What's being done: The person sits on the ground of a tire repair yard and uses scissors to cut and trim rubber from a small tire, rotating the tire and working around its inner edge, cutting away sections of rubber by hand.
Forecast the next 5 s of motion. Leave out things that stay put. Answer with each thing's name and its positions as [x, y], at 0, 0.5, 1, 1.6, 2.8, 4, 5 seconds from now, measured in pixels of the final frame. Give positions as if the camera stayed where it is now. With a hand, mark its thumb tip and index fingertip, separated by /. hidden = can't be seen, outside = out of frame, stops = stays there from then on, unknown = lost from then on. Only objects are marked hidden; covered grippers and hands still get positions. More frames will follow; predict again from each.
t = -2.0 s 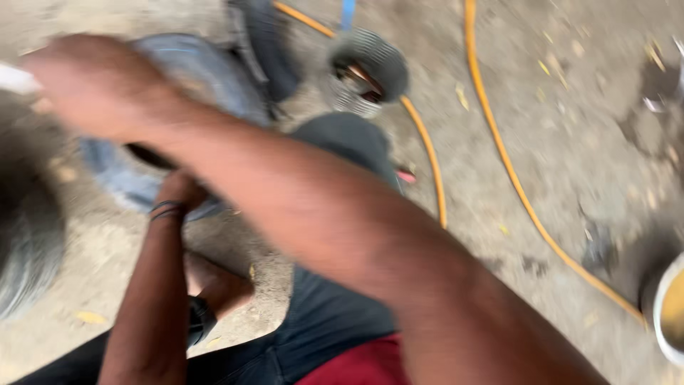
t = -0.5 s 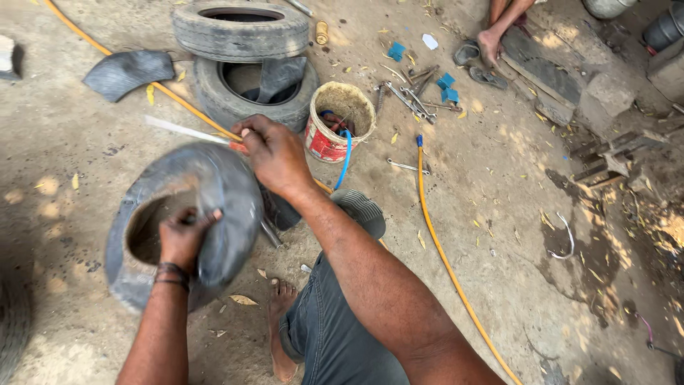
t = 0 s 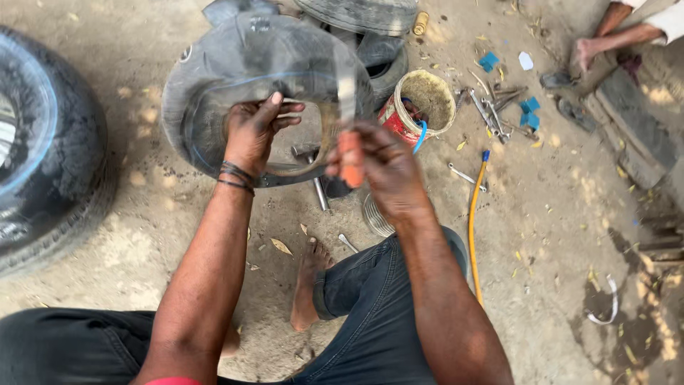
grey rubber inner tube with blue line: [267, 98] [224, 91] [246, 83] [303, 90] [297, 89] [240, 73] [312, 96]
orange-handled scissors: [348, 126] [314, 158] [312, 143] [331, 149] [331, 146] [311, 152] [351, 124]
left hand: [274, 94]/[284, 102] [265, 76]/[268, 97] [306, 79]/[289, 107] [321, 89]/[323, 109] [321, 95]/[318, 103] [265, 46]/[267, 72] [321, 77]/[317, 107]
right hand: [336, 156]/[335, 127] [295, 174]/[301, 172] [303, 144]/[290, 156] [304, 155]/[317, 129] [309, 163]/[326, 159] [305, 173]/[297, 166] [330, 140]/[339, 137]

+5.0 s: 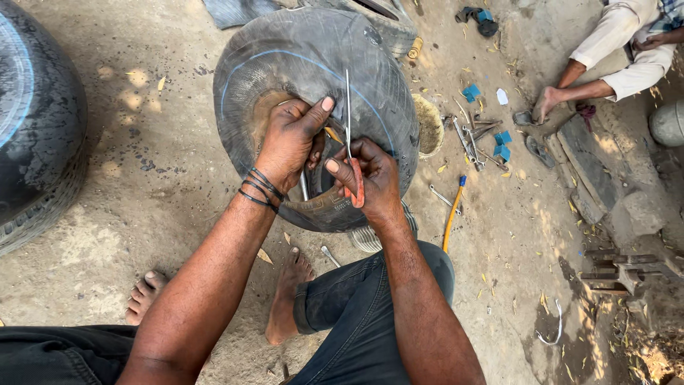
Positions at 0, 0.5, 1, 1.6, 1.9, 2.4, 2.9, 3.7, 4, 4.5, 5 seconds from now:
grey rubber inner tube with blue line: [315, 118] [304, 130] [281, 137] [183, 147] [192, 213] [201, 206] [207, 205] [209, 206] stops
orange-handled scissors: [349, 150] [338, 158] [310, 159] [263, 220] [253, 242] [254, 235] [263, 229] [269, 228] stops
left hand: [327, 102]/[318, 129] [323, 111]/[309, 134] [299, 113]/[271, 134] [283, 167]/[265, 178] [259, 206]/[246, 218] [259, 198]/[256, 215] [268, 199]/[267, 215] [263, 203]/[261, 218] [265, 204]/[263, 219] [261, 206]/[254, 224] [264, 210]/[259, 226]
right hand: [328, 164]/[336, 160] [319, 170]/[327, 171] [292, 173]/[296, 171] [264, 193]/[256, 205] [243, 233]/[248, 250] [247, 227]/[242, 254] [264, 214]/[248, 247] [259, 216]/[265, 246] [263, 212]/[266, 243] [260, 220]/[276, 243] [263, 218]/[276, 245]

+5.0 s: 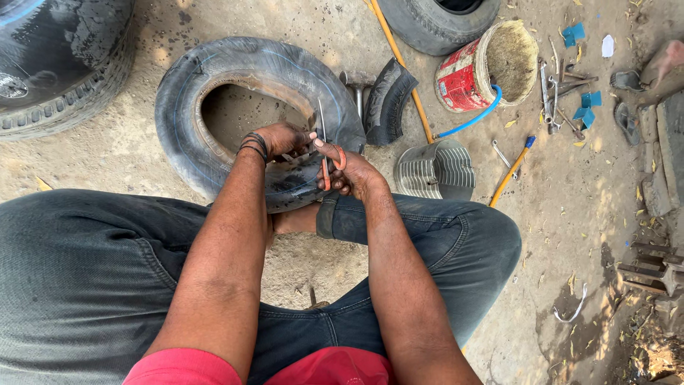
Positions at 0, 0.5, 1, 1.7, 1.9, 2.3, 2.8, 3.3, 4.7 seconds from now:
grey rubber inner tube with blue line: [260, 124] [259, 126] [261, 127] [274, 120] [301, 112] [340, 101] [322, 114] stops
orange-handled scissors: [327, 152] [325, 153] [328, 154] [340, 139] [361, 122] [347, 148] [351, 165] stops
left hand: [316, 134]/[306, 150] [317, 139]/[305, 155] [320, 146]/[313, 156] [331, 142]/[323, 114] [342, 118]/[342, 97] [336, 148]/[340, 126] [338, 158]/[333, 153] [335, 161]/[337, 153] [335, 168]/[331, 161]
right hand: [318, 142]/[326, 175] [313, 145]/[324, 175] [318, 146]/[325, 166] [334, 130]/[337, 155] [361, 115]/[352, 142] [341, 138]/[330, 168] [347, 148]/[334, 178] stops

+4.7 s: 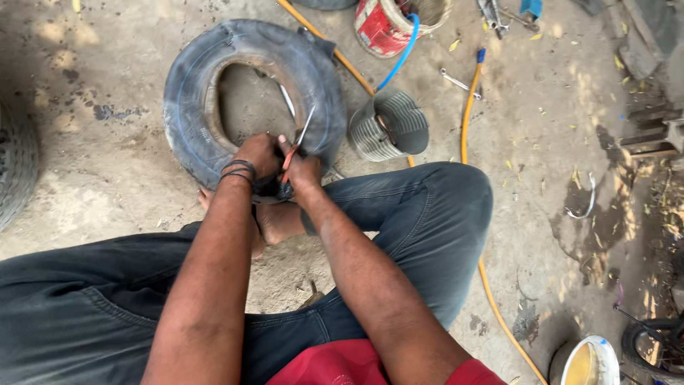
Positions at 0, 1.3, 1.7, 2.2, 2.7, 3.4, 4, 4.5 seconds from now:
grey rubber inner tube with blue line: [254, 110] [253, 111] [253, 110] [254, 113] [252, 111] [252, 112] [251, 114] [236, 110]
orange-handled scissors: [295, 148] [301, 145] [302, 142] [306, 140] [304, 138] [305, 138] [304, 135] [292, 128]
left hand: [284, 158]/[280, 152] [276, 162]/[288, 152] [284, 163]/[286, 154] [288, 161]/[297, 151] [281, 161]/[294, 149] [280, 163]/[294, 150] [278, 164]/[295, 150] [260, 141]/[265, 130]
right hand: [279, 135]/[288, 165] [290, 132]/[295, 158] [287, 130]/[294, 153] [290, 129]/[299, 160] [289, 129]/[303, 157] [288, 129]/[301, 149] [290, 127]/[303, 151] [284, 110]/[289, 144]

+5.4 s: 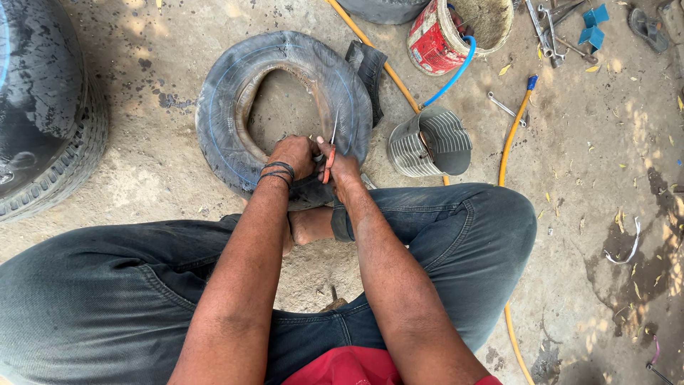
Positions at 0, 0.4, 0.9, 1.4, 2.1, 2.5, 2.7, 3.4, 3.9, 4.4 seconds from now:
grey rubber inner tube with blue line: [283, 119] [284, 120] [284, 125] [284, 126] [284, 127] [283, 125] [269, 111] [273, 121] [274, 125] [275, 127]
left hand: [311, 165]/[316, 158] [310, 167]/[316, 160] [312, 166]/[319, 156] [309, 171]/[314, 165] [310, 175]/[314, 168] [304, 164]/[310, 154] [289, 135]/[289, 132] [308, 168]/[309, 161] stops
right hand: [319, 136]/[320, 156] [317, 138]/[324, 156] [318, 140]/[320, 156] [315, 142]/[324, 159] [317, 139]/[326, 157] [320, 131]/[328, 149] [320, 126]/[324, 157] [313, 138]/[314, 168] [316, 142]/[312, 173] [318, 141]/[316, 174]

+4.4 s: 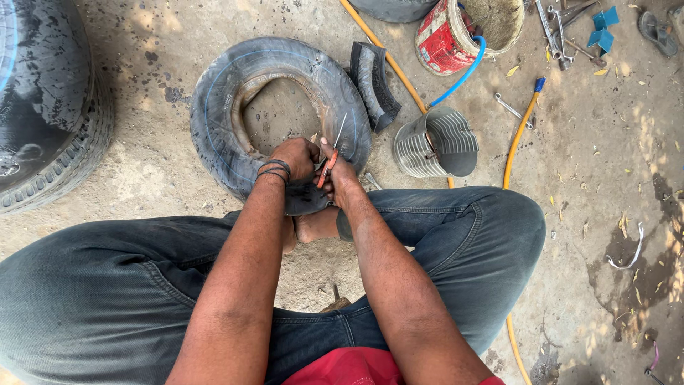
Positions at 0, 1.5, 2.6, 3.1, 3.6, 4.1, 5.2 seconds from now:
grey rubber inner tube with blue line: [280, 124] [283, 127] [272, 122] [275, 125] [277, 127] [277, 130] [303, 117]
orange-handled scissors: [332, 154] [336, 148] [328, 153] [331, 150] [334, 149] [335, 146] [337, 123]
left hand: [312, 171]/[314, 163] [308, 164]/[313, 162] [313, 168]/[310, 159] [314, 171]/[316, 164] [311, 169]/[318, 165] [311, 174]/[320, 168] [323, 142]/[316, 130]
right hand: [323, 139]/[321, 172] [322, 138]/[328, 157] [318, 139]/[320, 168] [318, 137]/[322, 158] [319, 136]/[327, 154] [319, 140]/[329, 160] [320, 127]/[330, 146]

